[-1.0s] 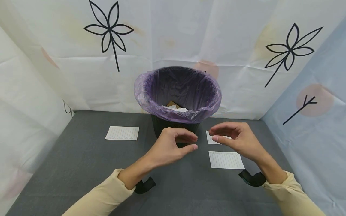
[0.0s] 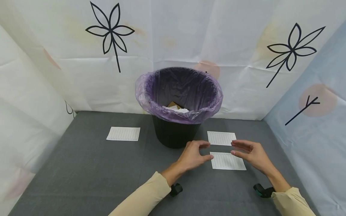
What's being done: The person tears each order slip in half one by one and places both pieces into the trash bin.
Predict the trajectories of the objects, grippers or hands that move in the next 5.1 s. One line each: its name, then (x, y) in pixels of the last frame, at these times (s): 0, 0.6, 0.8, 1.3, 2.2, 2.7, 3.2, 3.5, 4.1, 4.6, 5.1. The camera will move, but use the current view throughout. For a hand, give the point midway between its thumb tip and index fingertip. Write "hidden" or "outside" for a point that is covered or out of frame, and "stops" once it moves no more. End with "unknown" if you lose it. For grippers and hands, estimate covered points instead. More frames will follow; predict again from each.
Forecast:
white lined order slip: (228, 161) (228, 161) (228, 161) (228, 161) (228, 161) (229, 159) (225, 157) (218, 155) (201, 152) (191, 152) (184, 150)
left hand: (212, 151) (215, 153) (216, 155) (216, 159) (217, 159) (219, 153) (219, 151) (211, 149) (195, 147) (187, 147) (183, 145)
right hand: (232, 147) (236, 152) (235, 155) (234, 160) (231, 159) (233, 153) (231, 152) (224, 151) (208, 149) (195, 150) (186, 146)

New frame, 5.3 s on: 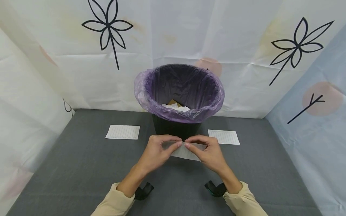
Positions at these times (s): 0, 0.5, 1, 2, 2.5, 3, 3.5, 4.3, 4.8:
white lined order slip: (184, 151) (182, 152) (182, 154) (182, 152) (179, 155) (179, 154) (170, 149) (157, 142) (156, 126)
white lined half slip: hidden hidden hidden hidden hidden hidden hidden (207, 143) (218, 125)
left hand: (182, 145) (180, 146) (181, 146) (182, 146) (181, 145) (180, 143) (173, 137) (163, 131) (165, 115)
right hand: (185, 145) (183, 146) (182, 147) (184, 147) (183, 148) (185, 146) (191, 144) (210, 136) (221, 117)

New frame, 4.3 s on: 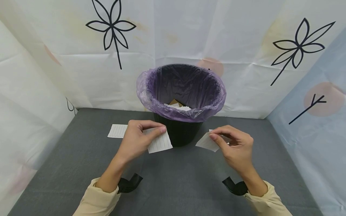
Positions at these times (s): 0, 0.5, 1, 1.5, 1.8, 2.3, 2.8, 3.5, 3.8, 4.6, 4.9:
white lined order slip: (159, 140) (158, 125) (165, 98) (171, 75) (171, 69) (172, 67) (171, 66) hidden hidden hidden hidden
white lined half slip: (209, 142) (219, 124) (223, 101) (219, 79) (213, 73) (205, 66) (192, 73) hidden hidden hidden hidden
left hand: (165, 130) (167, 114) (176, 85) (181, 60) (180, 53) (179, 53) (176, 56) (172, 62) (171, 69) (177, 107) (178, 119)
right hand: (212, 135) (222, 116) (225, 88) (217, 63) (208, 55) (200, 50) (195, 54) (199, 65) (202, 73) (206, 110) (204, 121)

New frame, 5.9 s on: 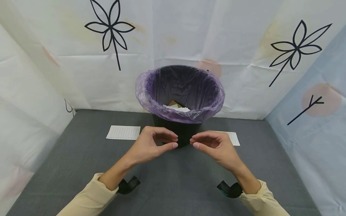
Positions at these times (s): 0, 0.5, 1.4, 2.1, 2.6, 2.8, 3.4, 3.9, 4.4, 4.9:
white lined order slip: (123, 133) (123, 133) (123, 133) (124, 133) (125, 131) (126, 132) (135, 138) (149, 149) (168, 154) (178, 154)
left hand: (177, 144) (170, 146) (116, 127) (116, 133) (120, 139) (122, 137) (130, 142) (146, 150) (164, 155) (176, 150)
right hand: (193, 143) (188, 149) (170, 155) (157, 160) (156, 162) (156, 162) (159, 153) (164, 149) (173, 150) (182, 151)

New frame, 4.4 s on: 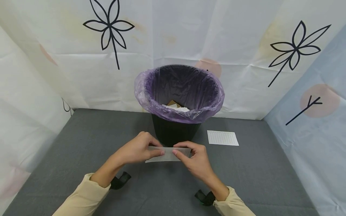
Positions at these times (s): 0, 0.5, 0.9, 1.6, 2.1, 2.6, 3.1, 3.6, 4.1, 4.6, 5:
white lined order slip: (168, 154) (178, 154) (182, 155) (182, 158) (181, 157) (181, 157) (184, 158) (179, 157) (176, 152) (165, 143) (157, 140)
white lined half slip: hidden hidden hidden hidden hidden hidden hidden hidden hidden (191, 145) (202, 143)
left hand: (163, 155) (175, 150) (180, 152) (180, 151) (180, 150) (180, 149) (182, 149) (182, 147) (179, 141) (168, 133) (161, 130)
right hand: (172, 150) (181, 151) (183, 151) (182, 152) (183, 151) (184, 151) (185, 149) (185, 150) (188, 146) (196, 144) (206, 138)

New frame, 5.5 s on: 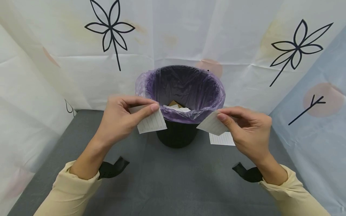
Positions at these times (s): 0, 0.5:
white lined order slip: (150, 119) (165, 90)
white lined half slip: (213, 124) (217, 95)
left hand: (156, 108) (174, 76)
right hand: (218, 115) (221, 81)

